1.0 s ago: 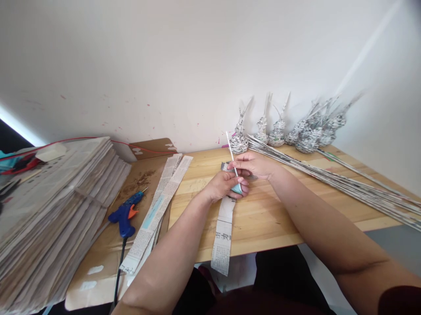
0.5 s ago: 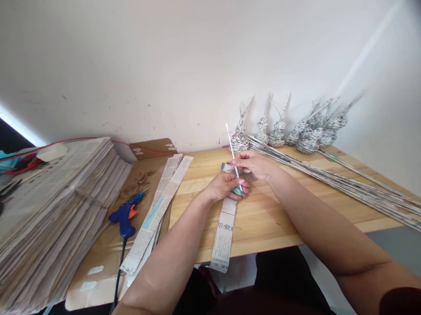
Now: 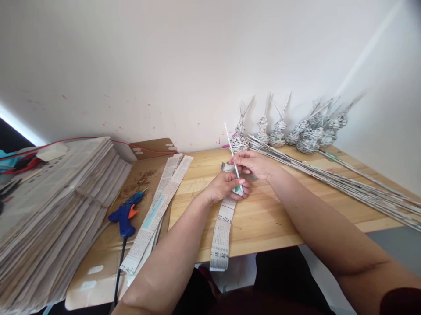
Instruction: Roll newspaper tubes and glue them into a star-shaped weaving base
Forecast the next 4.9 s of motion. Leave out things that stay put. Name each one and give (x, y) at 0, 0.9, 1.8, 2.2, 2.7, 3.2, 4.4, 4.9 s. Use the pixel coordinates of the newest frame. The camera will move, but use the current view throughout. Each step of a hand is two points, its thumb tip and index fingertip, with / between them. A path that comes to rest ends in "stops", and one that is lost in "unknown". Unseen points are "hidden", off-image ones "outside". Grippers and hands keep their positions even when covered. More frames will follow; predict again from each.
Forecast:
right hand: (232, 159)/(233, 164) (231, 162)/(232, 165) (234, 165)/(232, 168) (230, 167)/(234, 168) (234, 156)/(238, 164) (230, 161)/(222, 168) (232, 161)/(229, 166) (232, 158)/(239, 162)

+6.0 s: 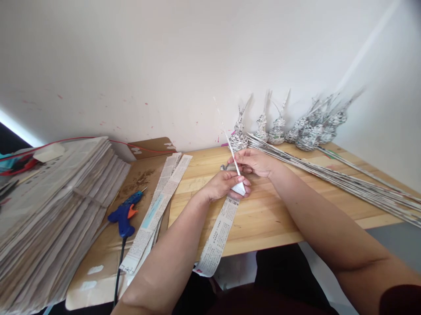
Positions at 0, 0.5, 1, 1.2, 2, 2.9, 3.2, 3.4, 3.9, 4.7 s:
newspaper strip rolled into a tube: (239, 187) (239, 188) (239, 188) (239, 189) (238, 187) (238, 186) (237, 185) (238, 185) (237, 184) (239, 174)
grey rag: (230, 168) (230, 168) (230, 168) (230, 168) (230, 168) (230, 168) (233, 161) (234, 159) (237, 167) (237, 167)

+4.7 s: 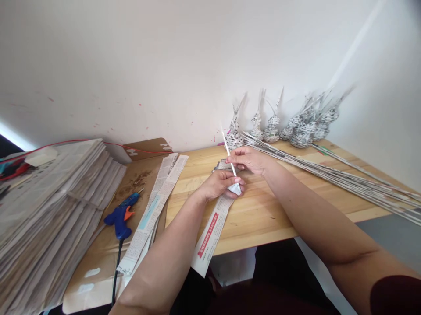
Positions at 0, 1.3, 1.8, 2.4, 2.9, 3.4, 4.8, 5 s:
newspaper strip rolled into a tube: (234, 172) (230, 149) (229, 146) (230, 139) (230, 134) (230, 129) (233, 117) (232, 115)

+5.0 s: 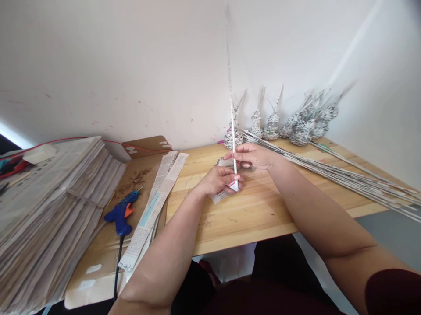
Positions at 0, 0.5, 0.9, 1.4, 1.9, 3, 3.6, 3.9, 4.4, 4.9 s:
newspaper strip rolled into a tube: (232, 112) (232, 107) (227, 105) (232, 103) (231, 101) (236, 98) (236, 96) (230, 96) (235, 91) (233, 76)
left hand: (244, 176)/(243, 181) (244, 178)/(242, 182) (243, 177)/(243, 181) (243, 176)/(243, 180) (243, 177)/(244, 181) (241, 175)/(241, 178) (240, 174)/(240, 176) (241, 176)/(241, 177) (237, 169)/(235, 171) (234, 165)/(234, 165)
right hand: (231, 155)/(229, 160) (230, 154)/(235, 157) (229, 157)/(231, 161) (229, 153)/(233, 156) (230, 156)/(229, 162) (227, 154)/(236, 157) (229, 152)/(227, 157) (230, 154)/(230, 158) (233, 139)/(231, 151) (227, 163)/(228, 164)

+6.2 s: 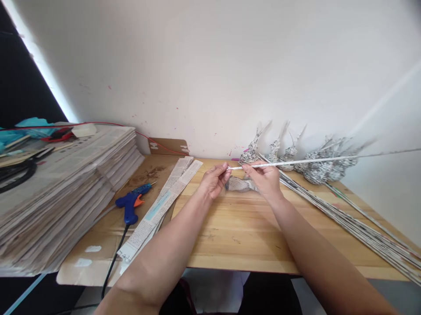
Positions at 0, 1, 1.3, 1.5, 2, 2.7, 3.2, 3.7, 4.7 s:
newspaper strip rolled into a tube: (314, 160) (287, 191) (295, 209) (296, 208) (300, 217) (268, 199) (263, 202) (282, 205) (288, 205)
blue hot glue gun: (130, 200) (130, 200) (130, 200) (130, 200) (130, 200) (130, 200) (127, 199) (221, 158) (236, 177)
left hand: (227, 163)/(227, 165) (225, 163)/(222, 164) (228, 166)/(225, 167) (226, 166)/(225, 168) (228, 166)/(227, 166) (220, 168)/(219, 166) (224, 168)/(223, 167) (224, 167)/(220, 166) (215, 162)/(221, 163)
right hand: (244, 167)/(246, 168) (231, 180)/(230, 182) (236, 175)/(233, 171) (237, 175)/(236, 174) (236, 174)/(237, 176) (203, 181)/(203, 182) (124, 216)/(133, 202) (209, 172)/(208, 165) (227, 185)/(228, 188)

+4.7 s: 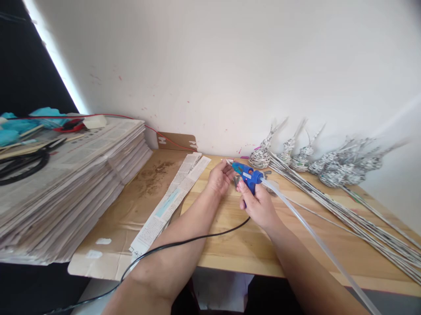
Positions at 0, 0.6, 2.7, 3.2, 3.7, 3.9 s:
blue hot glue gun: (250, 176) (250, 177) (144, 196) stops
right hand: (240, 184)/(240, 187) (240, 184)/(241, 190) (201, 183)/(197, 177) (243, 176)/(241, 176) (246, 174)/(244, 176) (246, 174)/(244, 176)

